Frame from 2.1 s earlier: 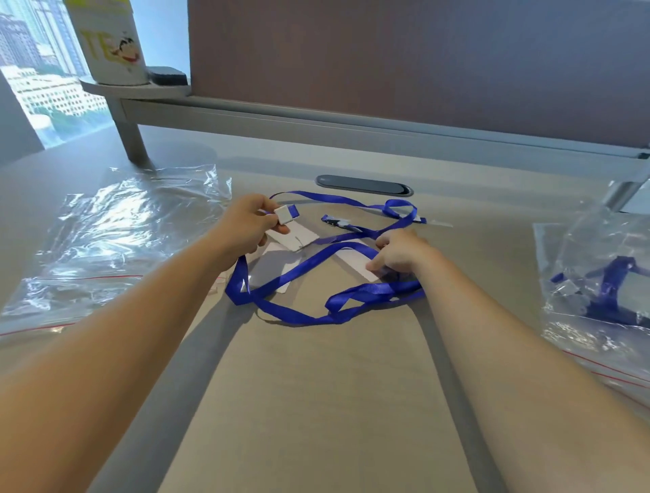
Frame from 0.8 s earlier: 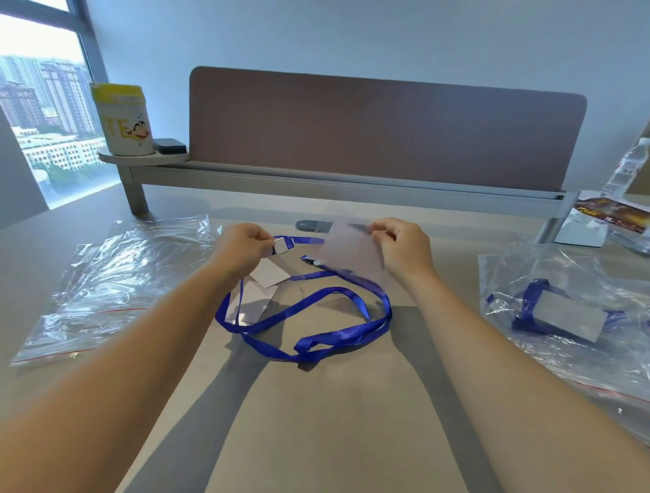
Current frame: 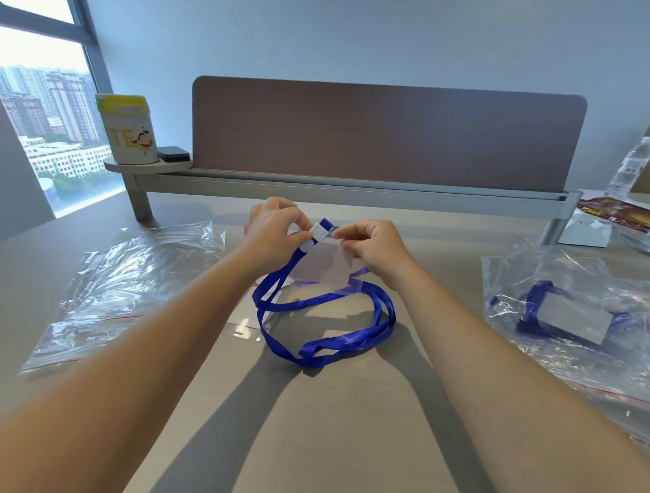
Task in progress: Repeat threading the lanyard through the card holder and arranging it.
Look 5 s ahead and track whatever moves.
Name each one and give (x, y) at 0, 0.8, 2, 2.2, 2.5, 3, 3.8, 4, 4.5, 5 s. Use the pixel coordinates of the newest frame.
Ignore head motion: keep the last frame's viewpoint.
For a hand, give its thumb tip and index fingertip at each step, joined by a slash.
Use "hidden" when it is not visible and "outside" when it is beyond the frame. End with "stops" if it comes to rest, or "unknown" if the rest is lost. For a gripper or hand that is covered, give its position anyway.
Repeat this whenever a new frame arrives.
blue lanyard with white clip: (284, 300) (297, 301) (338, 287) (321, 257) (306, 287) (281, 267) (268, 253) (270, 266) (254, 269) (251, 268)
clear card holder with white card: (325, 264) (324, 262) (303, 231) (287, 207) (276, 263) (263, 304) (247, 216) (259, 249) (224, 236) (229, 250)
blue lanyard with metal clip: (371, 320) (371, 320) (371, 320) (371, 320) (366, 321) (348, 295) (338, 293) (338, 294) (341, 305) (338, 290)
left hand: (308, 222)/(307, 225) (300, 232)/(307, 233) (276, 211)/(281, 222) (253, 200)/(261, 208) (264, 240)/(265, 251) (268, 271)/(261, 270) (221, 198)/(227, 210) (243, 218)/(245, 233) (199, 214)/(199, 220) (214, 224)/(213, 231)
right hand: (344, 238)/(331, 234) (332, 222)/(330, 229) (313, 250)/(312, 259) (313, 252)/(310, 263) (302, 268)/(306, 284) (291, 227)/(289, 234) (291, 267)/(283, 275) (285, 261)/(281, 265) (296, 263)/(304, 285) (332, 262)/(340, 281)

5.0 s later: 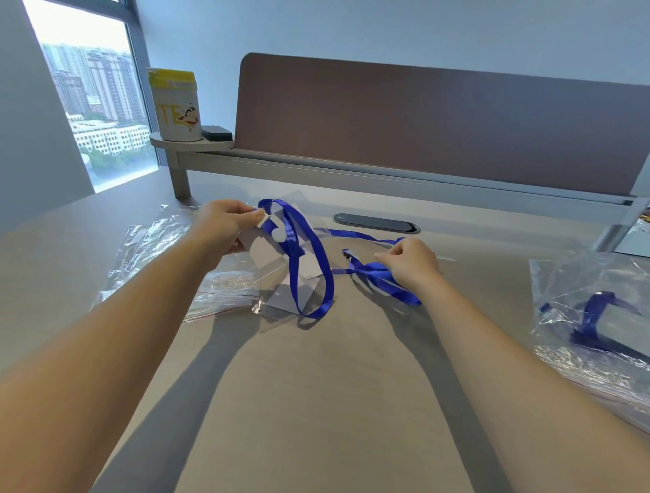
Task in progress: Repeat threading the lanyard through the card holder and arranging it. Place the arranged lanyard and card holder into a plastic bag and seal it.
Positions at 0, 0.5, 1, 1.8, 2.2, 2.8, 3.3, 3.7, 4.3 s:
blue lanyard with white clip: (297, 252) (305, 236) (293, 222) (293, 284) (288, 313) (303, 258) (256, 244) (255, 243) (219, 238)
clear card holder with white card: (276, 232) (280, 205) (269, 191) (299, 289) (290, 315) (291, 268) (249, 258) (254, 236) (220, 226)
clear zip bag with red strip: (178, 259) (178, 259) (178, 259) (178, 259) (178, 259) (178, 259) (178, 259) (178, 259) (164, 259)
left hand: (264, 205)/(262, 212) (253, 178)/(252, 182) (238, 170)/(239, 180) (289, 261)/(297, 263) (292, 278)/(292, 280) (294, 229)/(281, 241) (257, 234)/(247, 243) (187, 231)/(183, 244) (163, 286)/(160, 270)
right hand: (377, 253)/(386, 272) (323, 248)/(316, 254) (303, 273)/(307, 290) (322, 277)/(316, 285) (328, 278)/(322, 286) (299, 234)/(297, 235) (280, 264)/(256, 243) (275, 235)/(257, 223) (243, 224)/(231, 222)

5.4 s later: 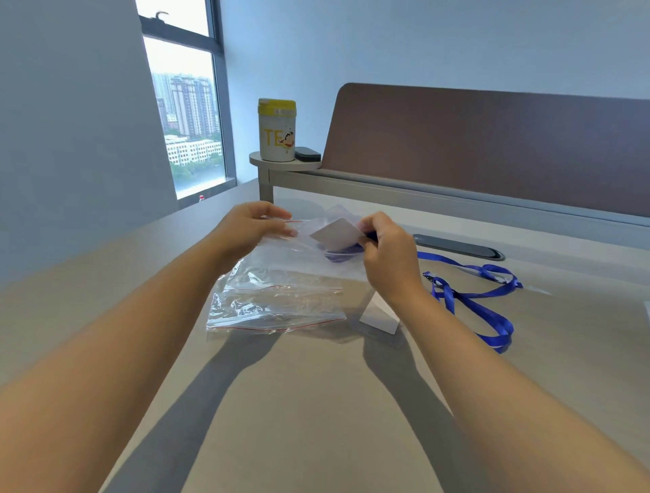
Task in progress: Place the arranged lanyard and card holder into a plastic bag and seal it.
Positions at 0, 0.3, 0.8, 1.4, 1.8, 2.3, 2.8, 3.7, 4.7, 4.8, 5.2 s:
blue lanyard with white clip: (345, 250) (353, 246) (338, 284) (327, 307) (318, 319) (316, 320) (310, 326) (305, 311) (314, 346) (314, 340) (327, 313)
clear card holder with white card: (340, 238) (353, 227) (331, 286) (316, 309) (311, 325) (312, 326) (305, 330) (302, 317) (310, 354) (309, 347) (326, 318)
clear zip bag with red strip: (300, 259) (314, 269) (318, 262) (300, 274) (285, 282) (286, 282) (278, 286) (300, 278) (317, 411) (318, 401) (326, 374)
left hand: (292, 224)/(296, 221) (304, 229)/(309, 217) (318, 192)/(323, 193) (299, 205)/(302, 203) (292, 228)/(282, 236) (296, 198)/(296, 198) (296, 205)/(295, 206) (252, 191)/(250, 193) (263, 333)/(236, 326) (266, 342)/(230, 326) (279, 312)/(260, 296)
right hand: (369, 231)/(357, 224) (373, 216)/(372, 205) (344, 218)/(349, 228) (325, 208)/(324, 211) (329, 205)/(326, 210) (319, 211)/(319, 213) (299, 212)/(300, 217) (348, 242)/(347, 247) (384, 344)/(396, 366) (371, 337)/(385, 352) (353, 310)/(355, 310)

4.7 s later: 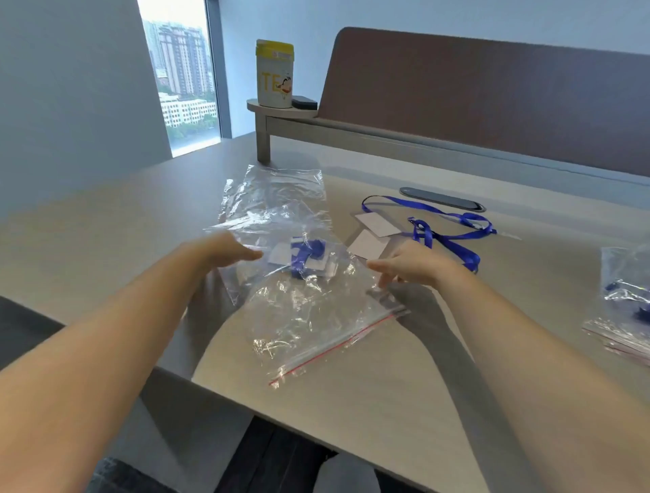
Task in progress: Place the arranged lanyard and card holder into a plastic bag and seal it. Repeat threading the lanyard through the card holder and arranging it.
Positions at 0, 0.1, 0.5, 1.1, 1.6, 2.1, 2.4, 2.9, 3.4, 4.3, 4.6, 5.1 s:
blue lanyard with white clip: (305, 256) (305, 255) (317, 236) (493, 224) (512, 237) outside outside outside outside stops
clear card holder with white card: (301, 257) (301, 258) (316, 239) (483, 231) (500, 242) outside outside outside outside stops
blue lanyard with metal clip: (447, 245) (447, 245) (447, 245) (447, 245) (447, 245) (447, 245) (447, 245) (447, 245) (439, 253) (451, 228) (443, 228) (444, 221)
clear card holder with white card: (368, 246) (368, 246) (368, 246) (368, 246) (388, 220) (529, 213) (585, 234) (520, 214) (386, 190) (393, 173) (421, 185) (419, 161)
clear zip bag with red strip: (305, 295) (307, 295) (314, 281) (477, 251) (496, 265) outside outside outside outside stops
left hand: (260, 253)/(237, 250) (263, 263)/(231, 251) (275, 238)/(258, 226) (393, 255)/(361, 235) (396, 233)/(379, 229) (509, 210)/(499, 213) (561, 229)/(560, 243) (502, 208)/(497, 221) (375, 178)/(374, 179) (381, 167)/(385, 170) (416, 184)/(415, 175) (410, 156)/(410, 163)
right hand: (365, 262)/(375, 283) (354, 259)/(366, 273) (340, 238)/(342, 238) (529, 224)/(531, 227) (550, 236)/(551, 237) outside outside outside (456, 222)/(453, 237) (441, 165)/(446, 169) (431, 183)/(425, 190) (430, 185)/(428, 184)

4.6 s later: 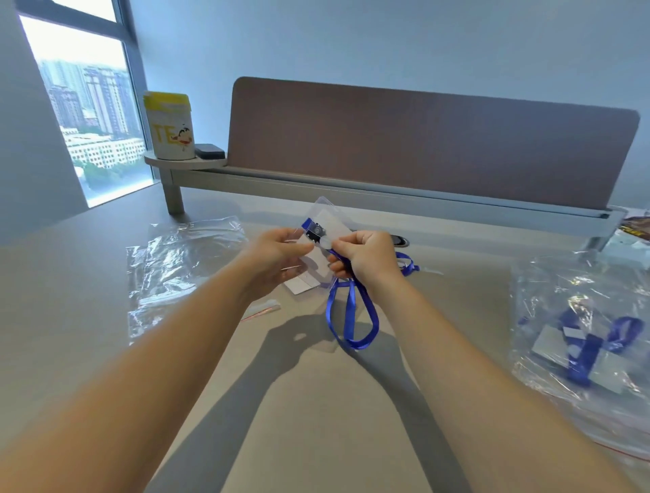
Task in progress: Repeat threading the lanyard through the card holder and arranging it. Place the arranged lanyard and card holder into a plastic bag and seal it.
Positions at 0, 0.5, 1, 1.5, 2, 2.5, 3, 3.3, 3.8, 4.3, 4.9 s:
blue lanyard with metal clip: (348, 290) (344, 287) (314, 277) (296, 263) (276, 251) (244, 290) (270, 270) (262, 258) (231, 262) (253, 260) (211, 238)
clear card holder with white card: (323, 242) (313, 220) (292, 224) (264, 314) (251, 212) (261, 296) (269, 277) (258, 268) (233, 262) (252, 249) (214, 229)
clear zip bag with red strip: (188, 269) (188, 269) (188, 269) (188, 269) (188, 269) (188, 269) (188, 269) (188, 269) (188, 269) (202, 280) (204, 285)
left hand: (315, 244)/(314, 232) (301, 216)/(301, 224) (285, 218)/(284, 212) (269, 289)/(258, 285) (225, 200)/(227, 204) (256, 270)/(248, 264) (268, 244)/(252, 252) (257, 238)/(243, 244) (220, 237)/(228, 262) (185, 296)/(174, 272) (172, 268)/(179, 267)
right hand: (332, 240)/(328, 247) (324, 248)/(323, 246) (317, 281)/(323, 296) (297, 246)/(300, 260) (281, 258)/(281, 279) (302, 270)/(306, 279) (275, 241)/(273, 239) (259, 247)/(257, 237) (259, 261)/(244, 248) (268, 253)/(262, 245) (230, 230)/(223, 223)

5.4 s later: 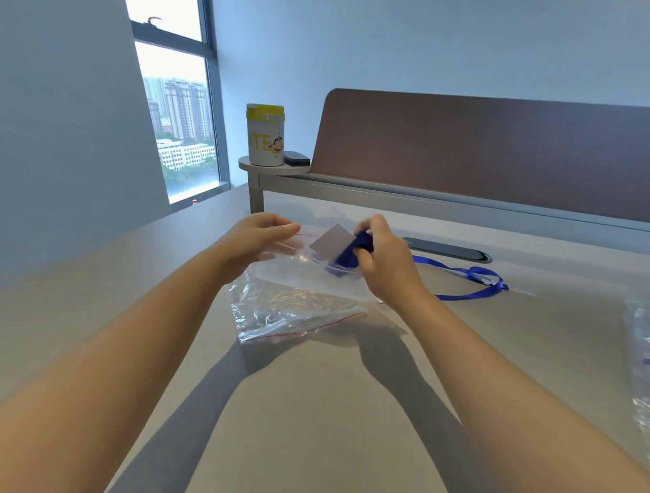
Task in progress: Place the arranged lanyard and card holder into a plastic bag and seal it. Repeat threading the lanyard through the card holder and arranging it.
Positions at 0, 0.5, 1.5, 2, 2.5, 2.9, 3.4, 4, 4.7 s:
blue lanyard with metal clip: (350, 254) (346, 263) (330, 307) (327, 311) (318, 318) (313, 300) (314, 326) (319, 318) (436, 267)
clear card holder with white card: (338, 249) (345, 261) (325, 315) (324, 320) (322, 322) (312, 310) (319, 323) (323, 321) (441, 267)
clear zip bag with red strip: (300, 283) (328, 269) (304, 290) (299, 297) (290, 293) (304, 278) (332, 348) (327, 386) (439, 303)
left hand: (301, 228)/(303, 234) (301, 206)/(306, 209) (296, 200)/(298, 202) (299, 209)/(301, 210) (290, 213)/(290, 218) (253, 193)/(252, 196) (263, 250)/(266, 256) (276, 317)/(257, 307) (356, 273)/(340, 258)
right hand: (359, 240)/(352, 224) (339, 217)/(339, 212) (320, 210)/(320, 217) (304, 213)/(305, 221) (303, 219)/(304, 224) (355, 235)/(354, 240) (401, 287)/(395, 294) (378, 325)/(383, 330) (474, 262)/(474, 270)

